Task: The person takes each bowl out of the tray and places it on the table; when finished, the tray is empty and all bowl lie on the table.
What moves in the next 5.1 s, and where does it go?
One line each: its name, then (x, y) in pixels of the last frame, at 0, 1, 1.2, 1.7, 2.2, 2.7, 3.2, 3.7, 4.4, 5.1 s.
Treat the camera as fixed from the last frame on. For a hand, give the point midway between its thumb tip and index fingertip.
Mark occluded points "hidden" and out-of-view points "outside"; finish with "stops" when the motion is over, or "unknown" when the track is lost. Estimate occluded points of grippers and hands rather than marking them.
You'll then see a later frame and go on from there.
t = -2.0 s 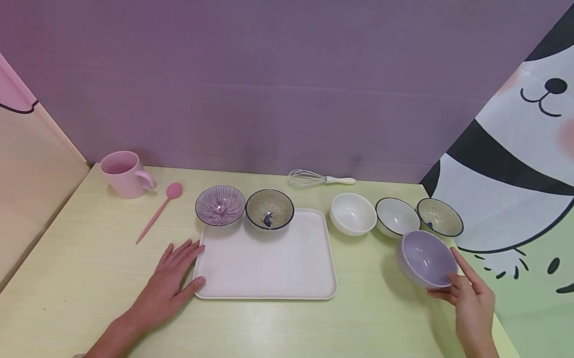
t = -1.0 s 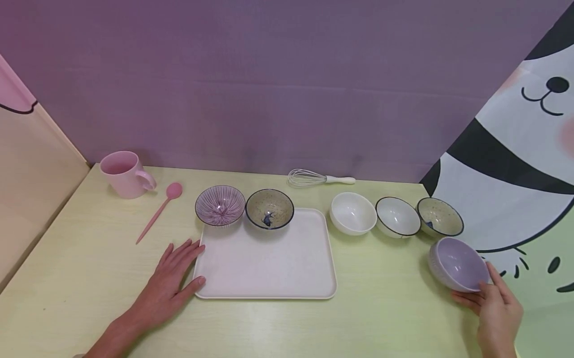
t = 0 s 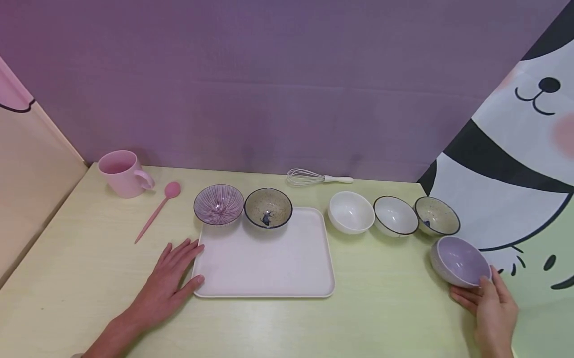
right hand: (491, 267) (490, 264) (470, 258) (414, 242) (371, 234) (328, 229) (307, 223) (300, 209) (294, 207) (298, 211)

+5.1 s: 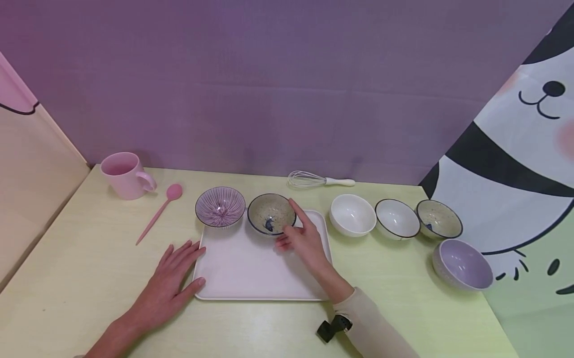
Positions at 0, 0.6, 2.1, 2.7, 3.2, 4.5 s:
beige bowl with blue motif: (272, 215) (292, 221) (373, 262) (401, 264) (411, 263) (415, 263)
right hand: (299, 214) (319, 220) (397, 260) (425, 264) (436, 265) (440, 264)

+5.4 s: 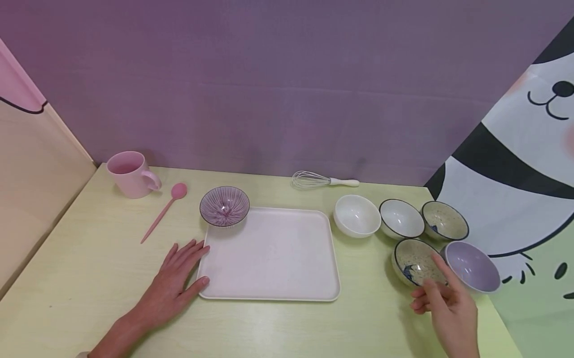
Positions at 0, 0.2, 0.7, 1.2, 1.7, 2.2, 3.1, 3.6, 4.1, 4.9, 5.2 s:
purple striped bowl: (225, 208) (225, 208) (225, 208) (225, 208) (225, 208) (225, 208) (225, 208) (225, 208) (225, 208) (239, 209) (252, 214)
right hand: (433, 261) (420, 256) (378, 244) (341, 240) (313, 237) (285, 226) (261, 203) (254, 202) (255, 203) (272, 205) (284, 211)

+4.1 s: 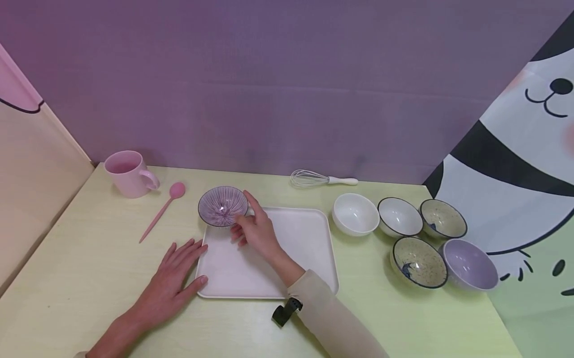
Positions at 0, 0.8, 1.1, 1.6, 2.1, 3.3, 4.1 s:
purple striped bowl: (223, 207) (237, 208) (250, 214) (274, 226) (294, 237) (352, 259) hidden
right hand: (253, 202) (270, 204) (282, 210) (305, 222) (325, 233) (378, 254) unknown

